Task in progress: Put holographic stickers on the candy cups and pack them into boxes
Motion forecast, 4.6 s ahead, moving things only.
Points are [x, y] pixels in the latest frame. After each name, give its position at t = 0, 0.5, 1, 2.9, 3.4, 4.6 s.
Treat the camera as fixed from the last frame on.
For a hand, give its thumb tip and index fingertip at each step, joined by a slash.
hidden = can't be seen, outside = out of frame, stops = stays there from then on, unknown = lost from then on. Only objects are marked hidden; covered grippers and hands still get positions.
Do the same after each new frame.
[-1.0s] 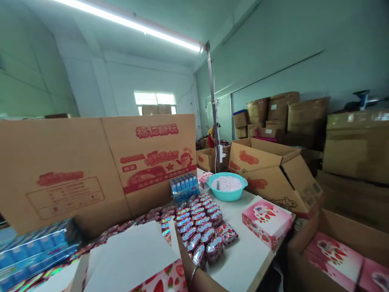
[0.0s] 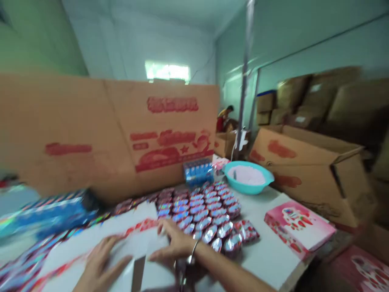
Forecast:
pink strawberry-print box: [131, 264] [142, 283] [139, 284] outside outside [319, 290]
pair of foil-topped candy cups: hidden hidden hidden hidden [227, 244] [326, 288]
left hand: [131, 252]/[128, 234] [138, 266]/[125, 232] [112, 280]/[100, 251] [261, 253]/[256, 250] [245, 243]/[239, 224] [242, 215]/[242, 221]
right hand: [151, 261]/[157, 230] [152, 275]/[155, 224] [159, 262]/[171, 222] [323, 281]/[302, 261] outside/[338, 287] outside/[347, 289]

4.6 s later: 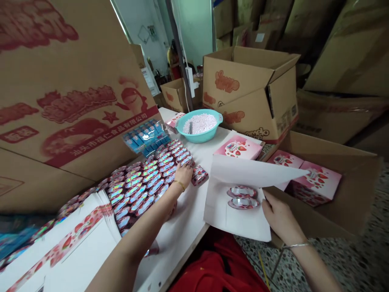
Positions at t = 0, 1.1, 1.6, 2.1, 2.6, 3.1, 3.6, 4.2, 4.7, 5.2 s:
pink strawberry-print box: [240, 199] [230, 191] [219, 183] [215, 184] [207, 181] [204, 179] stops
pair of foil-topped candy cups: [243, 197] [233, 190] [222, 184] [220, 185] [214, 183] [209, 178] [210, 179] [208, 173] stops
pair of foil-topped candy cups: [199, 175] [194, 166] [194, 170] [194, 177] [193, 186] [187, 178] stops
pair of foil-topped candy cups: hidden hidden hidden hidden hidden [166, 200] [170, 200] [212, 192] [216, 191] [216, 187]
left hand: [190, 169]/[192, 173] [197, 170]/[197, 169] [192, 166]/[193, 159] unknown
right hand: [263, 198]/[255, 191] [254, 191]/[245, 185] [242, 181]/[234, 178] [238, 183]/[232, 177] [229, 178]/[223, 175] [214, 178]/[220, 166] [208, 184]/[204, 172] [220, 176]/[215, 165] [226, 182]/[226, 168] [198, 191]/[199, 191]

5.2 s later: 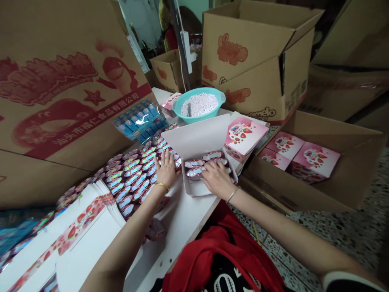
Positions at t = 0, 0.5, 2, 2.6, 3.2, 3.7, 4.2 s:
pink strawberry-print box: [205, 162] [205, 162] [204, 161] [203, 164] [210, 176] [210, 168] [210, 168]
pair of foil-topped candy cups: [174, 162] [174, 166] [199, 180] [199, 181] hidden hidden hidden
left hand: [180, 168]/[174, 154] [179, 171]/[171, 159] [202, 186]/[198, 170] [190, 165]/[185, 155] [182, 166]/[193, 160] [214, 186]/[212, 167] [210, 183]/[208, 165]
right hand: [202, 178]/[203, 177] [196, 172]/[194, 163] [221, 176]/[227, 151] [212, 188]/[215, 157] [225, 171]/[221, 150] [226, 184]/[231, 156] [233, 185]/[241, 158]

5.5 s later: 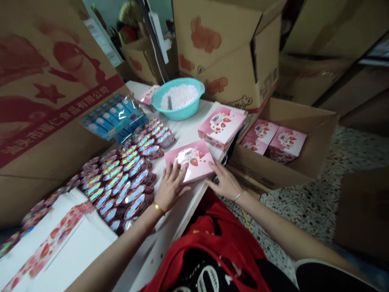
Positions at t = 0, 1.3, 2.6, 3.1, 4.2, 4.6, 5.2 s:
pink strawberry-print box: [190, 162] [202, 150] stops
pink strawberry-print box: [70, 251] [70, 251] [20, 284] outside [84, 282] [86, 279] [81, 284]
left hand: [183, 183]/[182, 168] outside outside outside [40, 291]/[10, 284] [43, 290]/[9, 285] [55, 290]/[8, 285]
right hand: [206, 180]/[207, 162] [96, 229]/[88, 221] outside outside/[8, 251] outside/[65, 265] outside/[82, 269] [53, 289]/[59, 255]

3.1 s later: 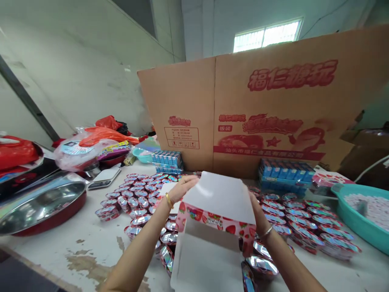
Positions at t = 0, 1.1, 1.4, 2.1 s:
pink strawberry-print box: [217, 217] [215, 245] stops
left hand: [201, 187]/[202, 192] [206, 218]/[199, 196] [207, 220]/[200, 197] [204, 225]/[200, 196]
right hand: [243, 187]/[238, 197] [235, 290]/[225, 226] [228, 287]/[224, 239] [232, 239]/[231, 219]

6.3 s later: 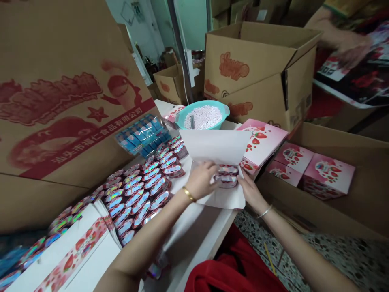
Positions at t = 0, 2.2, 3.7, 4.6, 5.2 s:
pair of foil-topped candy cups: hidden [171, 150] [202, 169] stops
pair of foil-topped candy cups: hidden hidden [166, 161] [201, 188] [200, 187]
left hand: [215, 178]/[216, 169] [184, 152]/[177, 141] [175, 163]/[166, 147] [204, 197]/[210, 177] [197, 176]/[187, 163]
right hand: [237, 174]/[235, 162] [208, 197]/[210, 182] [210, 197]/[213, 180] [215, 195]/[215, 179] [225, 190]/[241, 168]

